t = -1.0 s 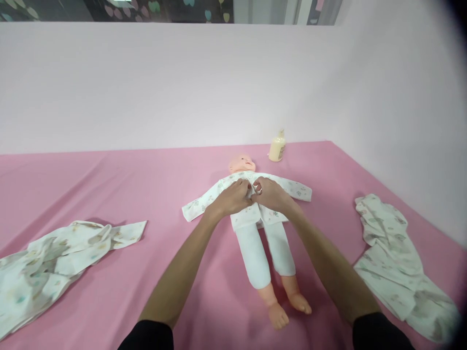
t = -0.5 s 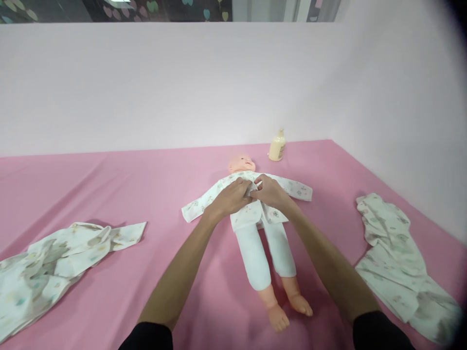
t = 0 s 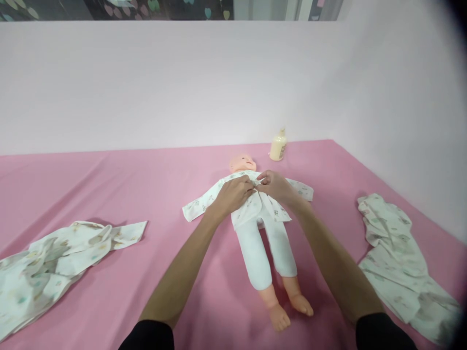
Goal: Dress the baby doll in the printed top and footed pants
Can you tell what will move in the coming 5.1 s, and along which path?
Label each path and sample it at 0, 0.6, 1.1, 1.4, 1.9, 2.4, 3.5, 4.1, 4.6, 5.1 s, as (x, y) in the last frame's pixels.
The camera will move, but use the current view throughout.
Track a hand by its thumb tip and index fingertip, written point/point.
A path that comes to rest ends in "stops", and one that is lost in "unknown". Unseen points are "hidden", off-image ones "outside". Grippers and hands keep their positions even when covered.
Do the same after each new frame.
left hand: (253, 190)/(252, 195) (255, 190)/(255, 190) (254, 186)/(255, 182) (255, 187)/(254, 188) (256, 190)/(258, 194) (257, 190)/(258, 193) (252, 187)/(254, 189) (251, 185)/(250, 191) (248, 188)/(250, 194) (249, 183)/(253, 189)

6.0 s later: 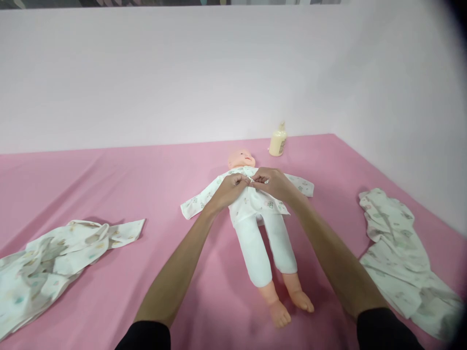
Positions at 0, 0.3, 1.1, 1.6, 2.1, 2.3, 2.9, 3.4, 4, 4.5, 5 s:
white printed baby top: (252, 194) (250, 195) (256, 197) (280, 218) (275, 217) (278, 219) stops
white printed footed pants: (402, 264) (402, 264) (402, 264) (402, 264) (402, 264) (402, 264) (402, 264) (402, 264) (408, 249) (399, 254) (312, 223)
left hand: (248, 181)/(251, 187) (247, 179)/(248, 185) (245, 185)/(245, 184) (251, 231)/(236, 212) (226, 220)/(227, 217) (225, 224)/(225, 222) (224, 238)/(221, 246) (227, 235)/(226, 240) (224, 236)/(224, 240) (346, 267)/(318, 211) (319, 233)/(296, 212)
right hand: (251, 183)/(254, 186) (252, 182)/(251, 180) (257, 188)/(255, 189) (281, 225)/(275, 213) (271, 221)/(272, 212) (273, 217)/(269, 220) (280, 230)/(274, 228) (322, 258)/(318, 248) (432, 285)/(428, 282) outside outside

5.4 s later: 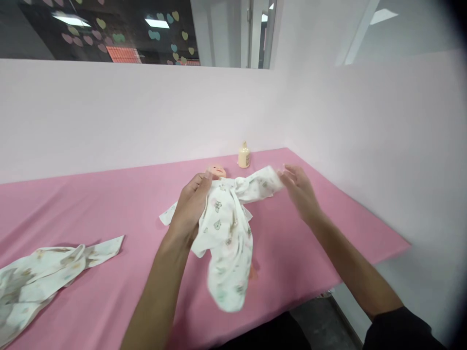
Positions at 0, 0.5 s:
left hand: (217, 171)/(219, 183) (224, 189)/(212, 172)
right hand: (280, 173)/(282, 166) (229, 206)/(232, 206)

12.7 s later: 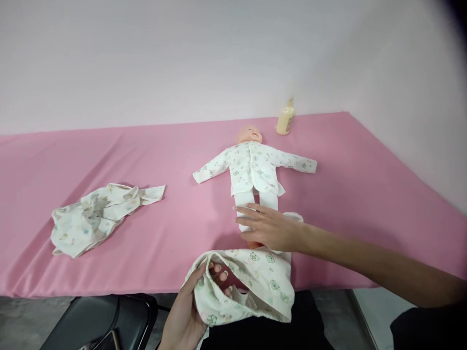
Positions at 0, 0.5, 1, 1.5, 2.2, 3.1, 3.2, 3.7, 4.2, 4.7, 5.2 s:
white printed footed pants: (247, 280) (244, 301) (246, 285) (247, 273) (252, 261) (256, 255) (257, 255) (257, 249) (258, 240) (260, 237) (268, 245)
left hand: (215, 265)/(217, 264) (215, 308)/(228, 303) (230, 254)/(237, 249) (231, 247)/(237, 232) (237, 234)/(248, 226) (230, 234)/(240, 222) (230, 234)/(242, 222) (232, 241)/(243, 225) (242, 261)/(241, 239) (248, 269)/(244, 264) (289, 242)/(279, 241)
right hand: (251, 243)/(249, 240) (251, 229)/(240, 233) (250, 227)/(234, 229) (246, 230)/(231, 229) (256, 244)/(266, 250) (257, 244)/(252, 233) (256, 258)/(249, 235) (264, 234)/(263, 234) (261, 211)/(253, 207) (288, 245)/(289, 221) (288, 265)/(283, 246)

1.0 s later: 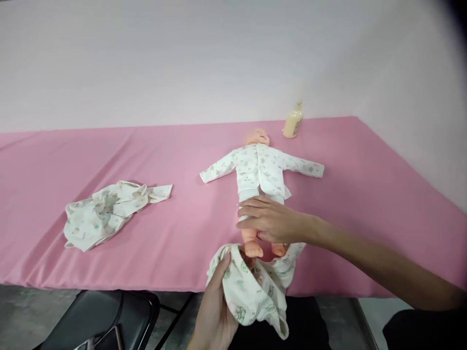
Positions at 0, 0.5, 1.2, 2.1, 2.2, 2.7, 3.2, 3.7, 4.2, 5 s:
white printed footed pants: (252, 287) (253, 275) (259, 263) (262, 257) (264, 257) (263, 252) (264, 242) (267, 239) (274, 248) (279, 244)
left hand: (236, 255)/(243, 251) (238, 248)/(243, 234) (243, 235)/(255, 228) (237, 235)/(246, 223) (236, 235)/(248, 224) (238, 242)/(249, 226) (248, 262)/(247, 240) (254, 271)/(250, 265) (296, 245)/(286, 244) (275, 199)/(267, 206)
right hand: (257, 229)/(241, 230) (253, 232)/(237, 230) (263, 247)/(273, 253) (264, 246)/(259, 235) (263, 260)/(255, 237) (270, 236)/(269, 237) (267, 213)/(259, 209) (295, 248)/(295, 224) (294, 269)/(289, 249) (308, 260)/(303, 251)

